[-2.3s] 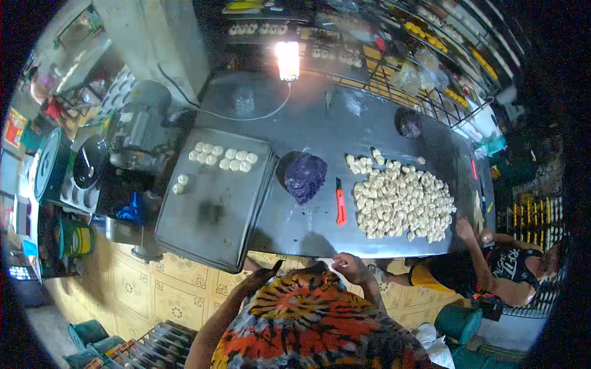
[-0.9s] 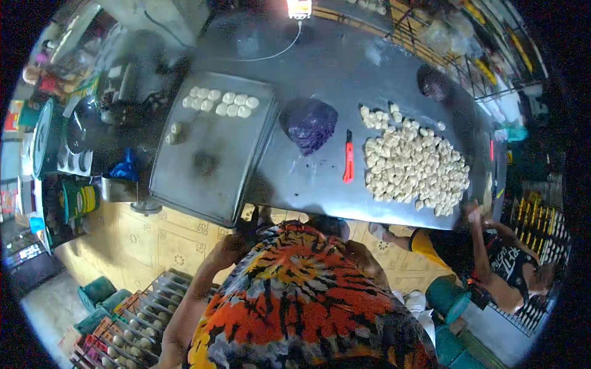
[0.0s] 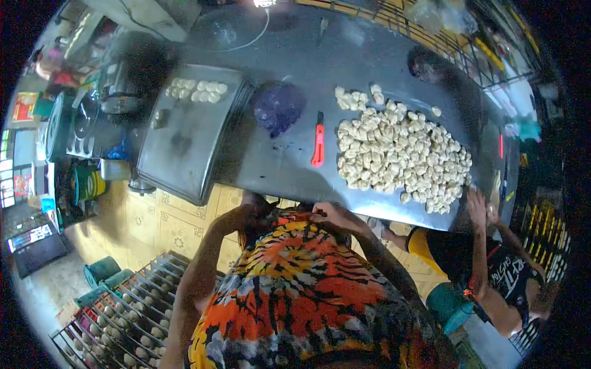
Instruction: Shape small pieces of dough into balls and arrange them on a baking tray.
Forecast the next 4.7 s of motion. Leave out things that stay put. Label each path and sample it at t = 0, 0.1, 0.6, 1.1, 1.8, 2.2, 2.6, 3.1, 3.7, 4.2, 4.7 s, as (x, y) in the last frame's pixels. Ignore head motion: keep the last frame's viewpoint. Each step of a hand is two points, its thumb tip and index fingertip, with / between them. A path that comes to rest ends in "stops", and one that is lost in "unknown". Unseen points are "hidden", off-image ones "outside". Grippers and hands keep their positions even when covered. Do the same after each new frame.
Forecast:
small white dough piece: hidden hidden hidden hidden hidden hidden (354, 128) (310, 129) (240, 165) (250, 162) (275, 150)
left hand: (259, 220)/(261, 220) (257, 205)/(258, 207) (221, 211)/(224, 217) (259, 204)/(264, 204) (229, 187)/(230, 175) (243, 208)/(248, 203) (230, 215)/(235, 212) (256, 168)/(260, 162) (241, 169)/(246, 167) (253, 165)/(254, 167) (274, 152)/(277, 156)
right hand: (312, 217)/(313, 213) (315, 201)/(320, 199) (320, 220)/(320, 222) (284, 205)/(285, 205) (333, 213)/(332, 210) (327, 217)/(324, 213) (350, 130)/(353, 121) (311, 128)/(312, 128) (279, 138)/(287, 136) (281, 134)/(287, 135) (286, 148)/(287, 143)

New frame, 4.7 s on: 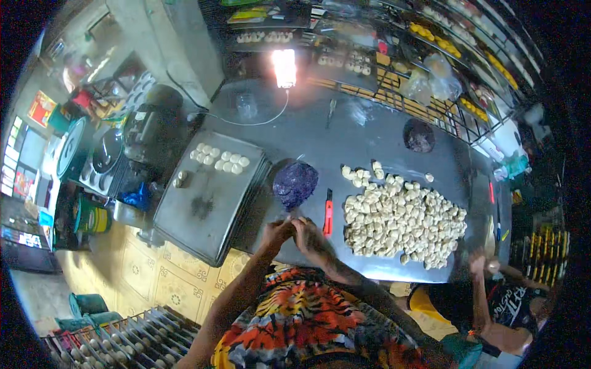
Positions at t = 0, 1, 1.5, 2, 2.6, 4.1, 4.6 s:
small white dough piece: (289, 222) (298, 228) (292, 223) (202, 200) (187, 179) stops
small white dough piece: hidden hidden hidden hidden hidden (272, 226) (292, 227)
left hand: (288, 224)/(290, 228) (294, 232)/(296, 232) (290, 227)/(291, 218) (211, 202)/(209, 199) (192, 191)/(192, 177) (273, 230)/(275, 225) (294, 230)/(292, 227)
right hand: (299, 220)/(301, 217) (306, 231)/(305, 227) (296, 227)/(293, 223) (239, 209)/(239, 201) (320, 218)/(319, 210) (303, 210)/(305, 210) (296, 219)/(295, 213)

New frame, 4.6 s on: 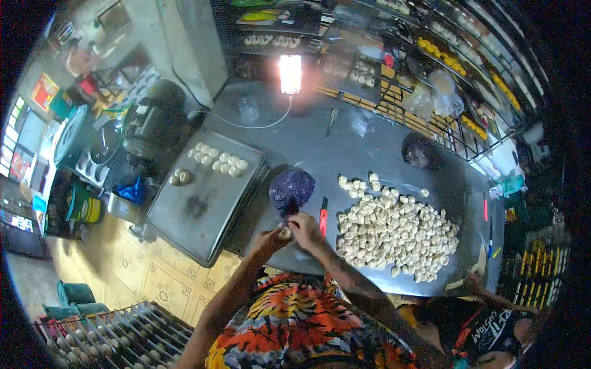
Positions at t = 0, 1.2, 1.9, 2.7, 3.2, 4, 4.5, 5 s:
small white dough piece: (285, 232) (286, 238) (203, 204) (180, 184) stops
small white dough piece: hidden hidden hidden (347, 214) (275, 224) (270, 230) (271, 226) (275, 232)
left hand: (287, 237)/(285, 233) (285, 244)/(283, 240) (201, 206)/(203, 201) (191, 200)/(190, 189) (275, 229)/(276, 227) (273, 229)/(277, 229) (276, 229)/(278, 230) (273, 236)/(277, 230)
right hand: (289, 225)/(289, 220) (289, 243)/(286, 238) (238, 219)/(236, 206) (342, 217)/(343, 211) (301, 215)/(302, 210) (301, 211)/(305, 209) (286, 234)/(283, 226) (281, 234)/(282, 225)

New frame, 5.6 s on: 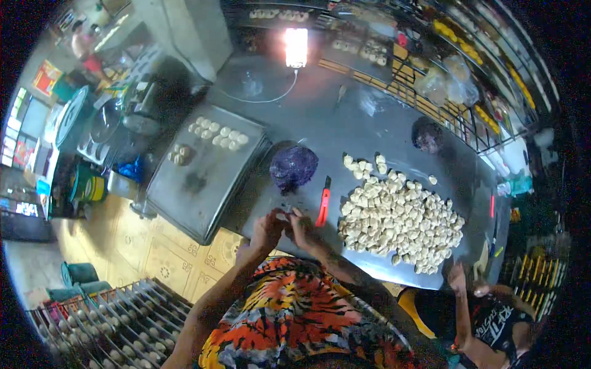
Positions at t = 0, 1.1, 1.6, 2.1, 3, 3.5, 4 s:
small white dough piece: (285, 215) (191, 156) stops
small white dough piece: hidden hidden (358, 175) (264, 208) (229, 236) (223, 222) (227, 231)
left hand: (286, 228)/(288, 219) (197, 174)/(200, 158) (240, 204)/(242, 195) (264, 209)/(266, 208) (229, 236)/(231, 234) (225, 223)/(225, 221) (230, 229)/(229, 228)
right hand: (286, 225)/(285, 221) (295, 214)/(295, 208) (358, 180)/(359, 177) (291, 202)/(289, 193) (301, 62)/(307, 50) (301, 62)/(305, 50) (301, 69)/(305, 55)

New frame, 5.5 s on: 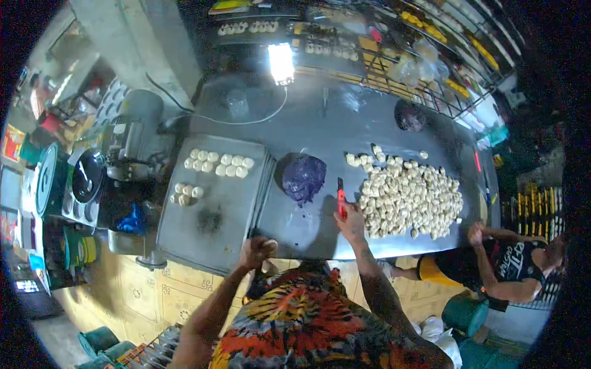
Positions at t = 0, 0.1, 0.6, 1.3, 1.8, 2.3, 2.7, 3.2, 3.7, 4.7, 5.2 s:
red utility knife: (342, 201) (341, 199) (346, 184) stops
small white dough piece: (271, 244) (272, 242) (292, 247) (275, 228) (307, 225) (300, 214) (309, 218) (329, 225) (296, 214) (191, 202) (193, 202)
left hand: (271, 245)/(270, 247) (273, 241)/(272, 242) (290, 252)/(289, 245) (278, 233)/(276, 232) (305, 222)/(307, 225) (305, 217)/(305, 214) (302, 222)/(301, 216) (322, 230)/(324, 228) (296, 220)/(297, 214) (199, 211)/(196, 197) (285, 237)/(285, 230)
right hand: (340, 214)/(340, 204) (339, 210)/(339, 200) (319, 185)/(319, 175) (322, 183)/(321, 176) (317, 197)/(317, 194) (314, 222)/(312, 217) (310, 222)/(309, 214) (334, 224)/(333, 221) (306, 217)/(305, 216) (369, 199)/(369, 188) (376, 203)/(376, 196)

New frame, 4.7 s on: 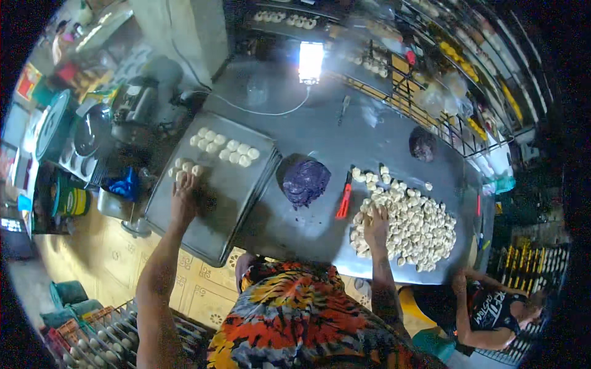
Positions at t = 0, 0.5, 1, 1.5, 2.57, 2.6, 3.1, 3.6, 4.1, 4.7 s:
small white dough piece: hidden (383, 217) (271, 222) (264, 228) (270, 225) (272, 225) (310, 216) (297, 224) (316, 226) (279, 214)
left hand: (194, 190)/(194, 176) (273, 235)/(275, 228) (274, 227)/(274, 228) (264, 228)/(266, 228) (273, 229)/(273, 228) (275, 230)/(275, 229) (310, 218)/(313, 221) (296, 227)/(297, 221) (310, 229)/(313, 227) (272, 217)/(272, 211)
right hand: (365, 217)/(367, 206) (371, 223)/(372, 215) (319, 198)/(323, 188) (320, 202)/(323, 191) (318, 202)/(320, 195) (318, 201)/(320, 195) (314, 217)/(314, 212) (300, 227)/(300, 220) (321, 230)/(319, 222) (285, 215)/(282, 214)

